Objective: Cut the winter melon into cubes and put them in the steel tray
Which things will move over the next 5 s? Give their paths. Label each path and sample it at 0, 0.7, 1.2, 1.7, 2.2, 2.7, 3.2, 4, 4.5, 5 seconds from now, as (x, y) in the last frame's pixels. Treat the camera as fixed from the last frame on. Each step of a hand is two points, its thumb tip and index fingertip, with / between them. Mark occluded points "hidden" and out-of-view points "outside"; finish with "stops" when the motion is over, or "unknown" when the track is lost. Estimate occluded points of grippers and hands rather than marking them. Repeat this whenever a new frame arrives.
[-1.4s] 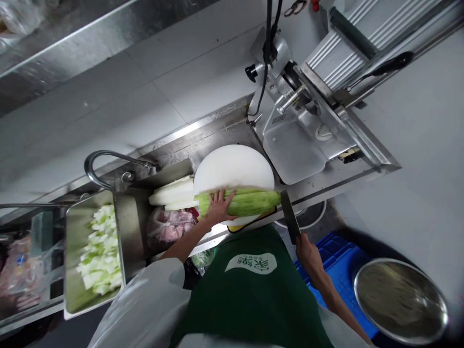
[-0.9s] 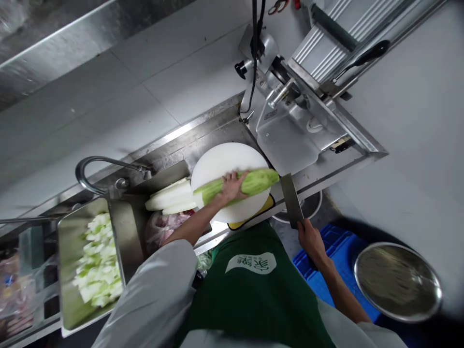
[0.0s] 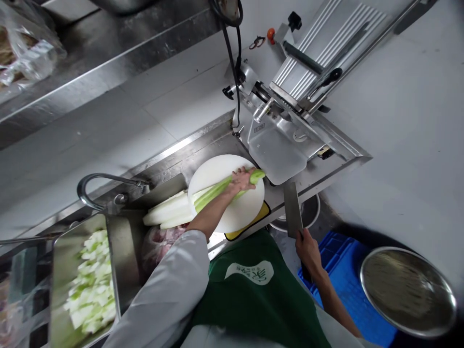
steel cleaver with black handle: (294, 213) (265, 191) (263, 187) (263, 186) (253, 172) (249, 172) (238, 169) (231, 170) (229, 172) (226, 174)
bunch of green winter melon strips: (226, 189) (218, 204) (216, 199) (219, 201) (212, 189) (213, 195) stops
left hand: (254, 189)/(254, 170) (244, 202)/(245, 185) (234, 191)/(235, 174) (227, 220)/(228, 192) (221, 189)/(212, 170) (221, 195)/(207, 185) (223, 189)/(212, 181) (220, 188)/(209, 182) (225, 210)/(206, 190) (225, 210)/(206, 190)
right hand: (298, 234)/(297, 237) (271, 206)/(273, 208) (269, 203)/(271, 205) (269, 203)/(271, 206) (260, 187)/(262, 188) (256, 182)/(259, 183) (253, 180)/(253, 179) (243, 181)/(246, 182) (242, 182)/(245, 183) (240, 186)/(244, 187)

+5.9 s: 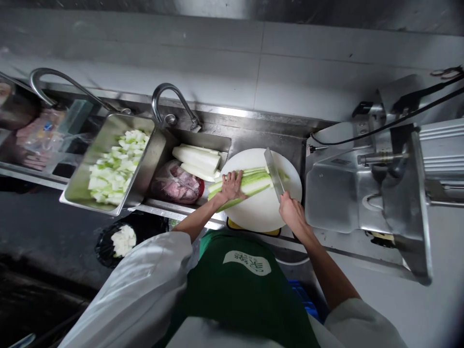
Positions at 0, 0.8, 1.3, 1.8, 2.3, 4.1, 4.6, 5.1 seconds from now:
steel cleaver with black handle: (275, 177) (263, 177) (270, 182) (261, 184) (258, 182) hidden hidden (258, 183)
left hand: (246, 199)/(241, 172) (244, 202)/(237, 171) (241, 200)/(235, 175) (241, 202)/(235, 174) (240, 201)/(236, 175) (241, 200)/(239, 182) (240, 208)/(234, 183) (239, 204)/(232, 177)
right hand: (282, 198)/(283, 197) (270, 195)/(272, 196) (278, 203)/(280, 206) (270, 203)/(272, 205) (265, 200)/(266, 200) unknown

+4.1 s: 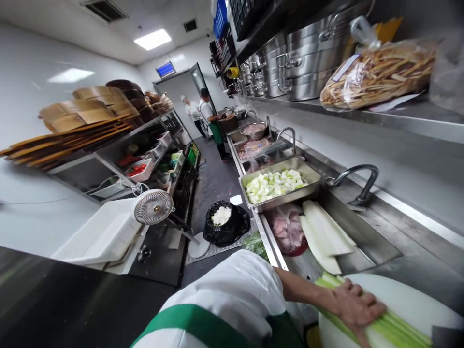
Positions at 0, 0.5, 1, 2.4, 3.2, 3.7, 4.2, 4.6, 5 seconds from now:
steel cleaver with black handle: hidden hidden outside (416, 343) outside outside outside outside outside
bunch of green winter melon strips: (377, 317) (401, 347) (397, 342) (391, 334) (398, 343) (401, 341) (404, 347) (395, 339) (399, 347)
left hand: (370, 344)/(386, 319) outside/(382, 313) (360, 341)/(380, 300) (346, 336)/(362, 293) (347, 333)/(366, 289) (345, 331)/(367, 289) (356, 342)/(381, 303) (342, 295)/(342, 271) (342, 281)/(347, 278)

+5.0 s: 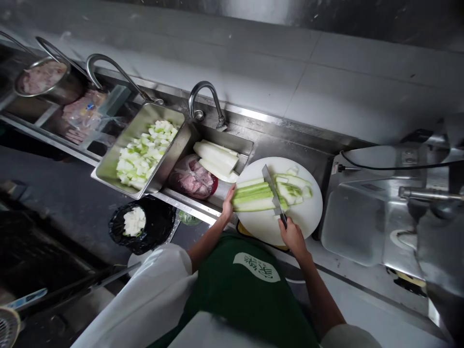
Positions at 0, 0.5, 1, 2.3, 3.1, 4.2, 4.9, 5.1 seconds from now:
steel cleaver with black handle: (273, 192) (273, 191) (276, 192) (270, 190) (265, 195) (260, 195) (257, 186) (256, 186)
left hand: (233, 190)/(235, 184) (244, 187)/(242, 178) (254, 212)/(252, 182) (252, 211)/(248, 181) (253, 211)/(249, 182) (245, 211)/(245, 184) stops
right hand: (279, 220)/(282, 223) (279, 220)/(281, 223) (281, 219)/(285, 223) (276, 217)/(280, 220) (270, 222)/(273, 227) (265, 225)/(269, 229) (263, 211)/(265, 216) (264, 209)/(267, 214)

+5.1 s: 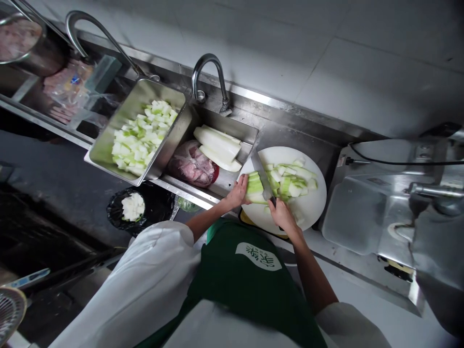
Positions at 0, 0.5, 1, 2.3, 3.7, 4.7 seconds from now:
steel cleaver with black handle: (262, 177) (264, 183) (262, 189) (265, 186) (268, 188) (262, 190)
left hand: (250, 203)/(250, 174) (253, 203)/(250, 175) (250, 188)/(246, 177) (248, 187)/(247, 177) (250, 186)/(248, 175) (250, 178)/(249, 166)
right hand: (270, 200)/(272, 205) (269, 209)/(272, 212) (268, 220)/(271, 224) (270, 214)/(274, 218) (269, 217)/(273, 222) (260, 220)/(263, 224)

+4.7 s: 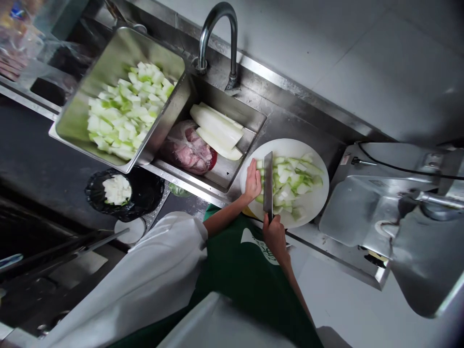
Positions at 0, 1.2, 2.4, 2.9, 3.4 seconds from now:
steel cleaver with black handle: (268, 186) (278, 174) (184, 144) (307, 161) (315, 246)
bunch of green winter melon strips: (287, 182) (293, 184) (277, 194) (277, 194) (306, 205)
left hand: (258, 172)/(257, 159) (260, 179)/(259, 170) (169, 135)/(156, 113) (217, 173)/(217, 156) (273, 200)/(273, 182)
right hand: (265, 216)/(267, 220) (277, 208)/(278, 210) (212, 161)/(214, 159) (300, 209)/(305, 208) (303, 269)/(293, 270)

